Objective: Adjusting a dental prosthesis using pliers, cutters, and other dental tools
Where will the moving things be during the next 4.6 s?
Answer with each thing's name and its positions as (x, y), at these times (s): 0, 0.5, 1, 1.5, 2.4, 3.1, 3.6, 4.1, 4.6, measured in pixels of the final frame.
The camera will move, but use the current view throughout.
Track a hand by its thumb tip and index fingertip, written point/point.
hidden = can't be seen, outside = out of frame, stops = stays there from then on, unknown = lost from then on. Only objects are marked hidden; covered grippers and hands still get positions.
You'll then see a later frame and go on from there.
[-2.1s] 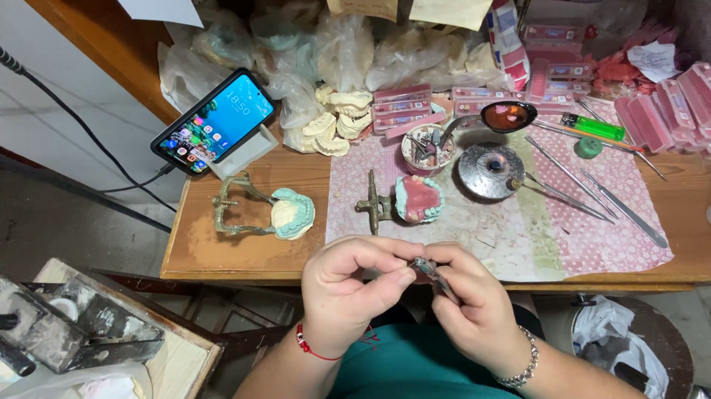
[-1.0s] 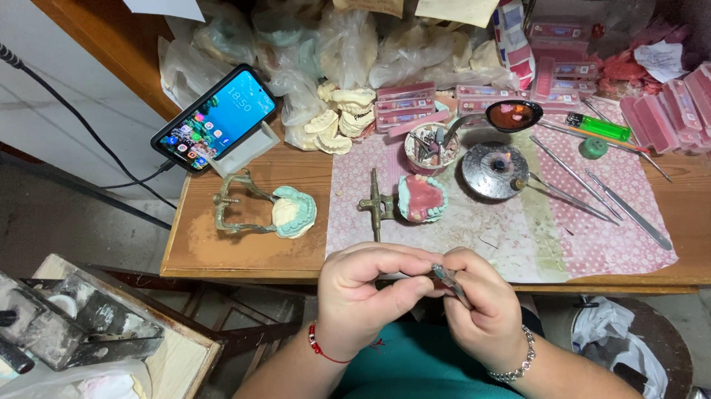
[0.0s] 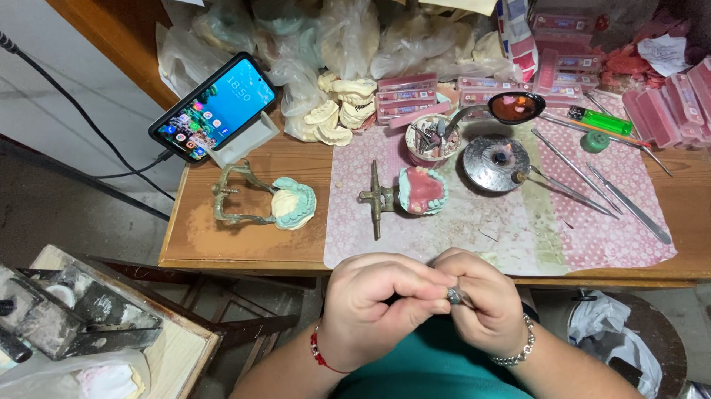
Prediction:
silver dental pliers: (460, 297) (459, 290) (461, 293) (463, 300) (479, 256) (437, 279) (436, 280) (436, 281) (441, 278)
small wire clasp: (448, 295) (450, 288) (449, 289) (450, 296) (442, 283) (414, 258) (414, 259) (413, 260) (421, 271)
left hand: (446, 302)/(440, 298) (452, 296)/(442, 289) (451, 297)/(444, 291) (454, 307)/(447, 299) (445, 289)/(434, 286) (411, 264)/(406, 265) (412, 264)/(406, 266) (412, 264)/(404, 268) (423, 281)/(414, 260)
right hand: (445, 294)/(437, 297) (444, 290)/(446, 285) (451, 284)/(447, 300) (446, 296)/(449, 308) (448, 290)/(445, 290) (446, 312)/(404, 288) (445, 305)/(410, 292) (446, 303)/(409, 287) (450, 292)/(420, 295)

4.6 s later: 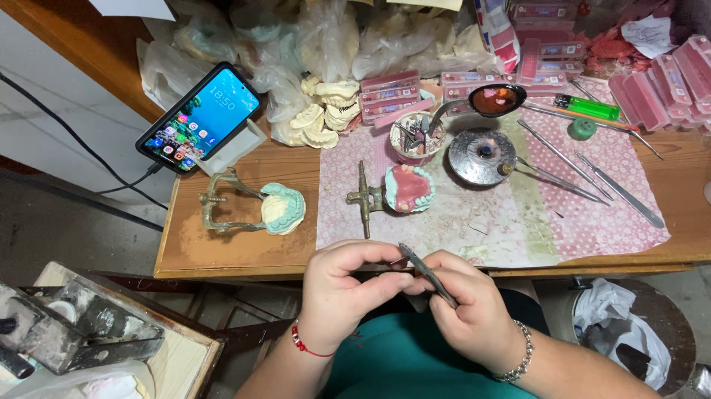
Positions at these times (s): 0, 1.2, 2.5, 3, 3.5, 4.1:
silver dental pliers: (428, 275) (428, 293) (519, 220) (539, 220) stops
small wire clasp: (407, 269) (399, 277) (403, 250) (429, 265) (418, 259) (410, 206)
left hand: (409, 279)/(399, 259) (401, 281)/(400, 274) (397, 251)/(396, 255) (426, 266)/(419, 266) (415, 256)/(412, 257) (409, 203)/(406, 200)
right hand: (439, 289)/(409, 293) (432, 304)/(411, 321) (523, 239)/(532, 234) (452, 282)/(446, 261) (422, 259)/(428, 264) (419, 211)/(413, 193)

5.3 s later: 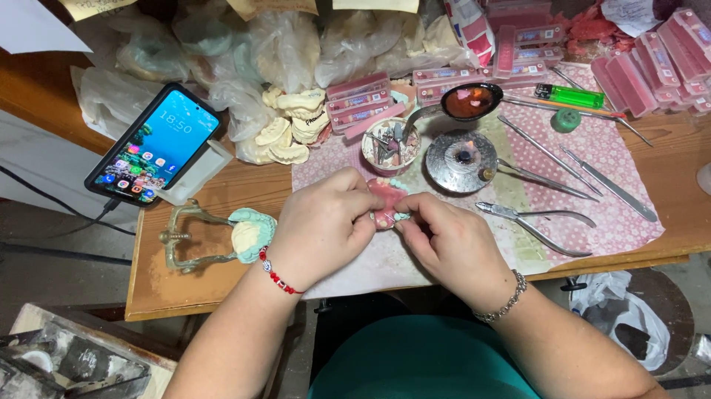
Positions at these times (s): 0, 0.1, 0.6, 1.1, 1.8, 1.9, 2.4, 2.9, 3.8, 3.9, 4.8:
small wire clasp: (378, 219) (379, 219) (392, 221) (420, 261) (457, 289) (461, 286) (449, 275) (448, 296) (509, 357) (512, 362) (557, 347)
wooden drawer: hidden hidden hidden (614, 277) (614, 277) (614, 277) (614, 277) (590, 282) outside stops
red and black wire cutters: hidden hidden hidden hidden hidden hidden hidden hidden (621, 277) (624, 277) (696, 368)
left hand: (368, 213)/(382, 212) (371, 216)/(382, 216) (386, 222)/(383, 220) (415, 254)/(418, 251) (447, 284)/(442, 285) (450, 280)/(448, 281) (447, 272)/(444, 287) (444, 300)/(443, 312) (510, 360)/(498, 373) (511, 363)/(499, 378) (556, 346)/(540, 358)
right hand: (405, 222)/(397, 209) (405, 222)/(397, 209) (404, 225)/(401, 212) (423, 265)/(425, 264) (465, 317)/(469, 305) (472, 312)/(476, 304) (536, 268)/(562, 240) (578, 323)/(583, 291) (614, 302)/(622, 308) (631, 290)/(656, 296) outside/(654, 363)

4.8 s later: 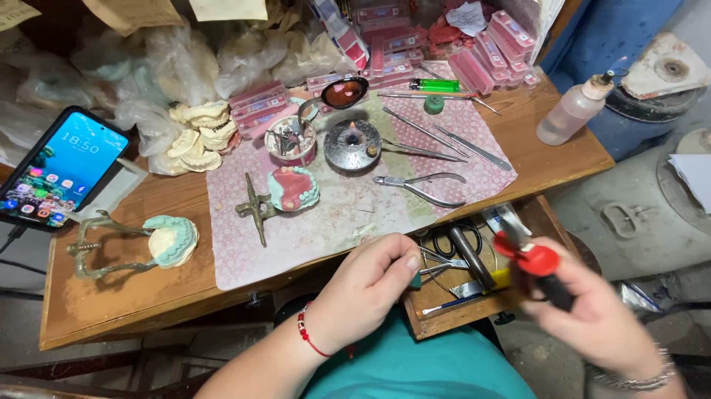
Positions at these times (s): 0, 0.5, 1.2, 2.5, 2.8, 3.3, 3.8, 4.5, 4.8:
silver dental pliers: (418, 187) (418, 187) (418, 187) (418, 187) (418, 187) (418, 187) (425, 190) (369, 259) (365, 261)
small wire clasp: (419, 260) (426, 245) (425, 242) (410, 236) (381, 238) (356, 235) (328, 228) (332, 243) (329, 248)
wooden drawer: (487, 269) (487, 269) (487, 269) (487, 269) (475, 262) (459, 219) stops
red and black wire cutters: (535, 264) (470, 265) (470, 261) (490, 239) (489, 233) hidden hidden hidden hidden
left hand: (416, 258)/(410, 274) (420, 244)/(412, 257) (417, 241)/(412, 249) (401, 236)/(398, 248) (376, 237)/(375, 248) (351, 236)/(348, 249) (322, 229)/(325, 248) (325, 244)/(323, 262) (324, 247)/(317, 267)
right hand: (523, 303)/(512, 270) (482, 306)/(446, 284) (485, 300)/(460, 280) (495, 265)/(504, 243) (516, 326)/(494, 234) (476, 225)/(494, 235) (447, 221)/(450, 206) (349, 259)/(340, 261) (343, 262)/(336, 264)

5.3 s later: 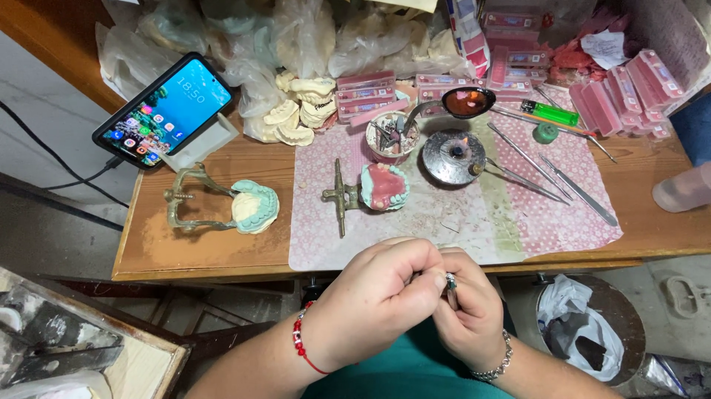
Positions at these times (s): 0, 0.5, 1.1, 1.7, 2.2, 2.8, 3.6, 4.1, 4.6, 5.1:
silver dental pliers: (451, 290) (461, 290) (463, 284) (463, 289) (473, 303) (483, 308) (588, 163) (584, 151) stops
small wire clasp: (446, 278) (450, 276) (455, 273) (450, 273) (458, 293) (469, 298) hidden hidden hidden hidden
metal wax spatula: (528, 182) (528, 182) (528, 182) (528, 182) (528, 182) (528, 182) (528, 182) (525, 172) (513, 162) (536, 152)
left hand: (439, 276)/(425, 290) (432, 265)/(441, 281) (448, 273)/(445, 273) (445, 272)/(448, 271) (450, 292)/(453, 291) (463, 295)/(462, 296) (371, 216)/(370, 210) (378, 215)/(372, 215) (381, 213)/(380, 209) (381, 213)/(381, 213)
right hand: (430, 286)/(435, 300) (447, 284)/(432, 299) (447, 276)/(445, 291) (451, 289)/(438, 303) (452, 316)/(463, 344) (462, 323)/(471, 353) (581, 183)/(601, 171) (552, 191)/(527, 168) (524, 159)/(507, 155) (543, 147)/(529, 143)

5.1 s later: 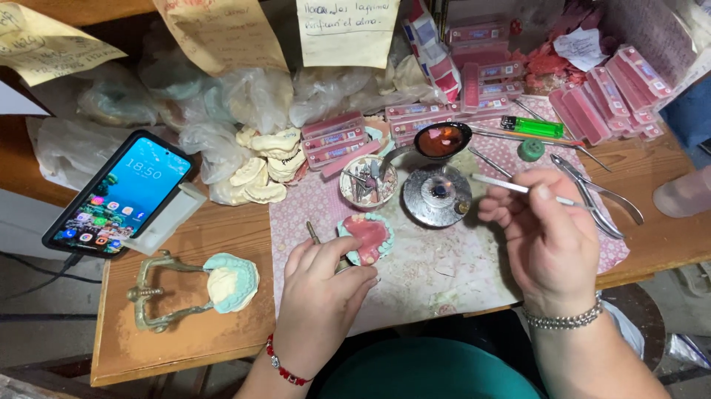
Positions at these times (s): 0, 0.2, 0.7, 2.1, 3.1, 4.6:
metal wax spatula: (531, 193) (530, 170) (519, 205) (408, 296) (502, 179) (440, 286)
right hand: (537, 189)/(522, 182) (528, 164)/(514, 159) (538, 205)/(524, 199) (423, 316)/(407, 300) (519, 172)/(501, 166) (451, 296)/(432, 284)

